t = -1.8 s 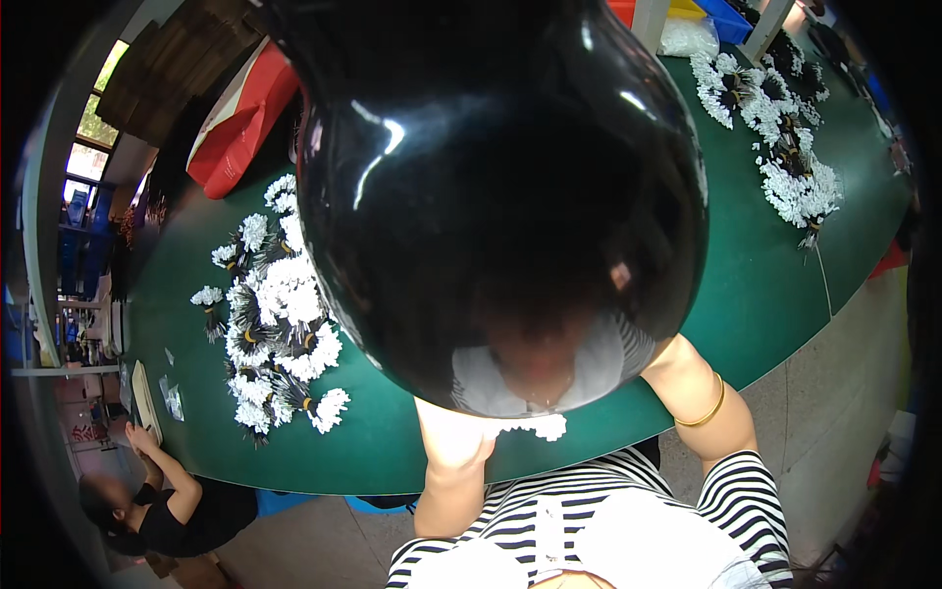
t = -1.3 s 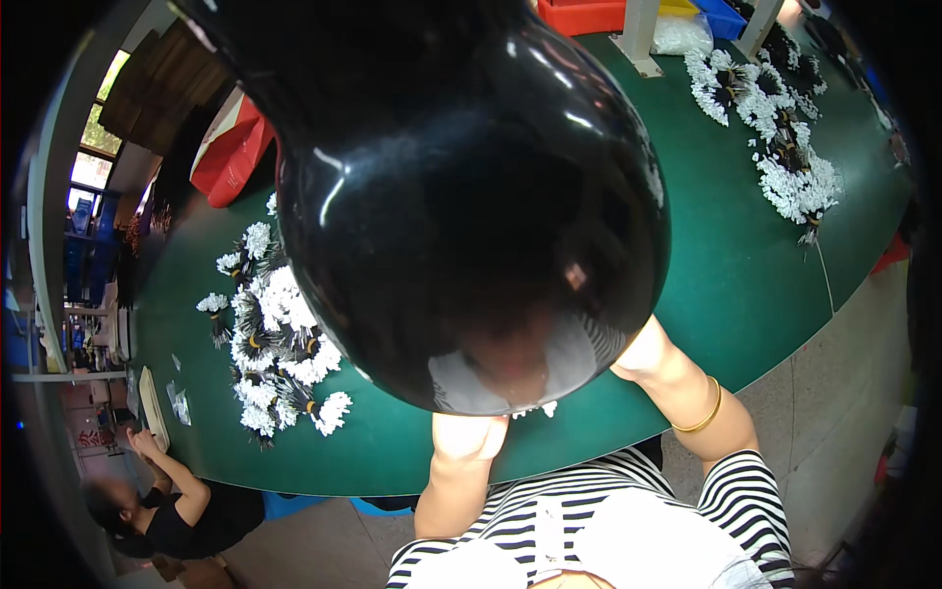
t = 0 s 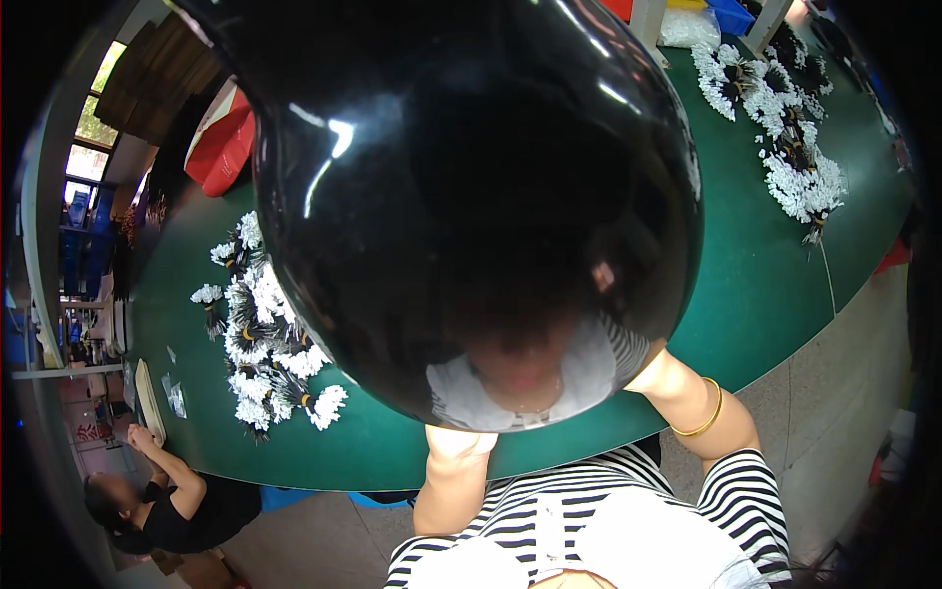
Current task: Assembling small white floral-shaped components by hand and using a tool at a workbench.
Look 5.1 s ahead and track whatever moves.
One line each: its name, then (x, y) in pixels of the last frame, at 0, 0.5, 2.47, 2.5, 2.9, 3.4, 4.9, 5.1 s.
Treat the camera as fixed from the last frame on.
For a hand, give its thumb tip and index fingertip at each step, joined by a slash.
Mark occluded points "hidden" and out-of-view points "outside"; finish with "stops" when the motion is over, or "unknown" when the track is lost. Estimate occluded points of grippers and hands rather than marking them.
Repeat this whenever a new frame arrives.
left hand: (493, 352)/(488, 326) (484, 351)/(477, 335) (467, 355)/(413, 327) (467, 354)/(414, 327) (469, 352)/(411, 334) (468, 360)/(453, 344) (478, 341)/(471, 322) (475, 346)/(465, 322)
right hand: (526, 334)/(518, 323) (526, 321)/(517, 317) (533, 338)/(515, 317) (534, 339)/(516, 318) (535, 339)/(517, 318) (531, 316)/(524, 298) (528, 317)/(521, 311) (527, 322)/(519, 313)

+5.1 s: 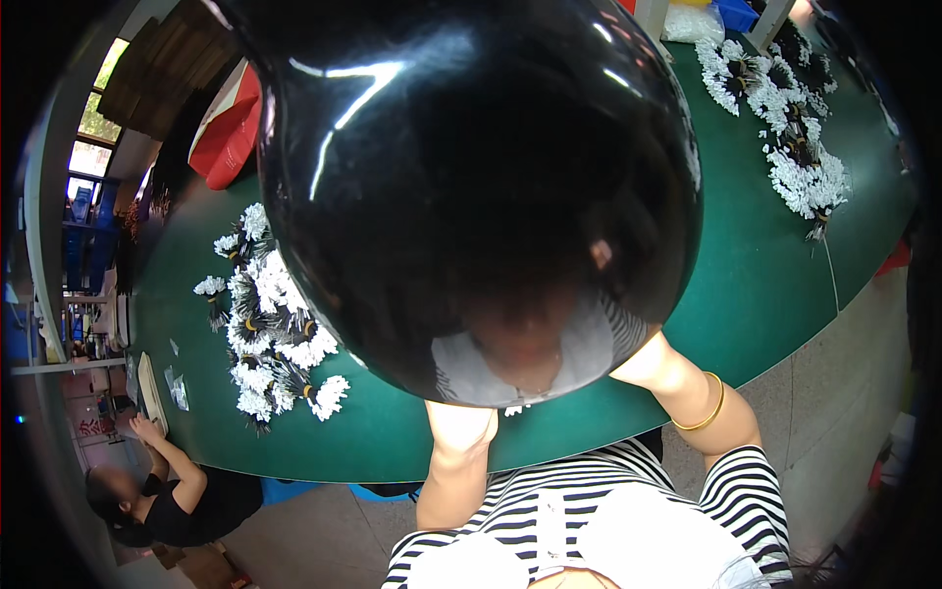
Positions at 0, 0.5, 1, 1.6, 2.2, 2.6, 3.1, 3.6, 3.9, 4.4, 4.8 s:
left hand: (480, 334)/(470, 311) (477, 340)/(477, 333) (466, 370)/(463, 308) (436, 351)/(452, 310) (468, 336)/(438, 316) (466, 336)/(437, 320) (469, 382)/(465, 319) (494, 392)/(469, 319) (481, 365)/(471, 321) (476, 380)/(471, 327) (455, 348)/(460, 321)
right hand: (532, 310)/(524, 300) (534, 302)/(532, 286) (536, 309)/(532, 290) (529, 330)/(514, 315) stops

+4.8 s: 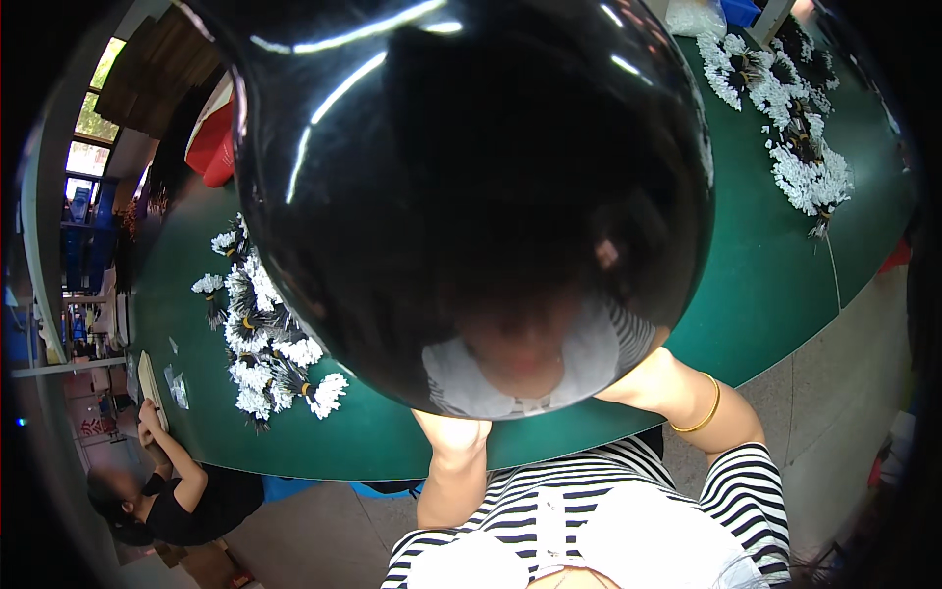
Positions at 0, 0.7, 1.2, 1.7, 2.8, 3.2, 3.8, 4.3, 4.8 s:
black wire bundle with white connectors: hidden (512, 411) (509, 412) (497, 408) (492, 406) (490, 406) (494, 403) (505, 406) (501, 410)
left hand: (452, 347)/(457, 319) (507, 344)/(497, 306) (476, 342)/(481, 315) (475, 340)/(475, 313) (449, 343)/(461, 309) (457, 342)/(472, 314) (473, 331)/(468, 316) (491, 336)/(487, 324) (483, 330)/(479, 306)
right hand: (530, 323)/(522, 312) (534, 318)/(522, 302) (543, 307)/(523, 302) (540, 307)/(525, 299) (541, 300)/(531, 291) (546, 290)/(546, 279) (529, 318)/(514, 300) (529, 309)/(530, 299) (526, 310)/(526, 301)

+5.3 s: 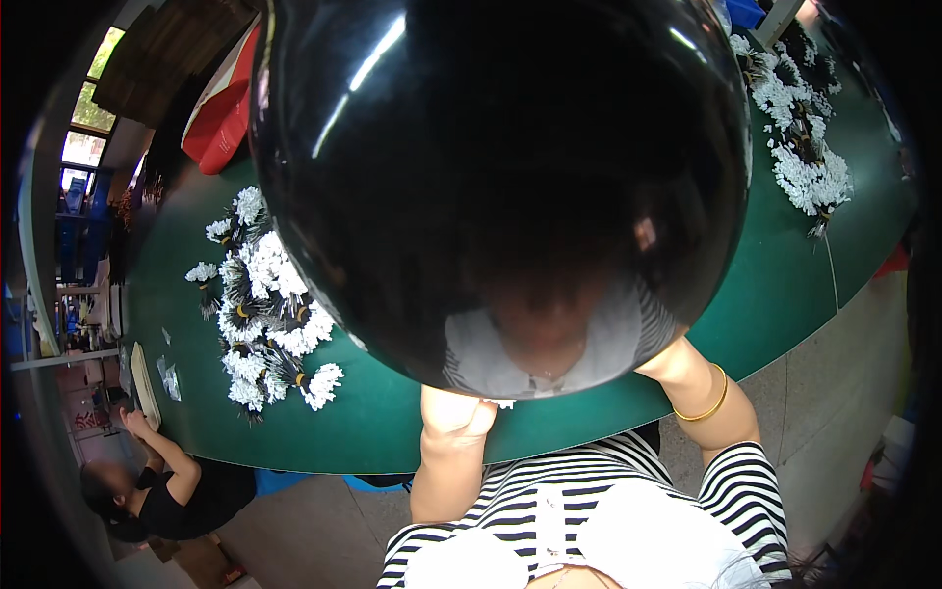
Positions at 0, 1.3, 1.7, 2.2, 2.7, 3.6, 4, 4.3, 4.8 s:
black wire bundle with white connectors: (503, 403) hidden hidden hidden hidden (523, 398) (522, 400) (531, 390) (535, 367)
left hand: (484, 318)/(487, 302) (462, 332)/(445, 311) (448, 313)/(459, 299) (448, 309)/(467, 300) (481, 323)/(472, 298) (499, 330)/(492, 321) (485, 325)/(486, 322) (427, 313)/(477, 304) (507, 325)/(505, 291)
right hand: (538, 303)/(533, 287) (538, 304)/(529, 285) (532, 301)/(522, 289) (535, 299)/(524, 288) (554, 265)/(541, 257) (547, 293)/(522, 282) (561, 276)/(530, 267) (598, 239)/(559, 232) (622, 224)/(573, 215)

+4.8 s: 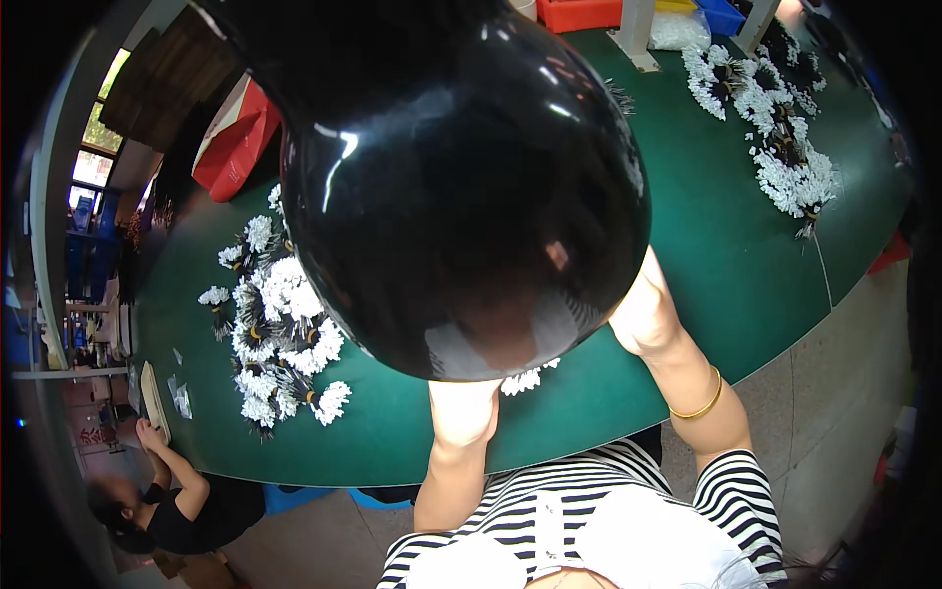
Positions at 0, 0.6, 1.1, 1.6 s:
black wire bundle with white connectors: (524, 380) (522, 397) (522, 395) (307, 287)
left hand: (497, 342)/(495, 312) (495, 357)/(494, 338) (485, 365)/(480, 323) (292, 323)/(311, 289)
right hand: (591, 245)/(548, 239) (558, 264)/(540, 277) (558, 269)/(547, 283) (569, 279)/(540, 271)

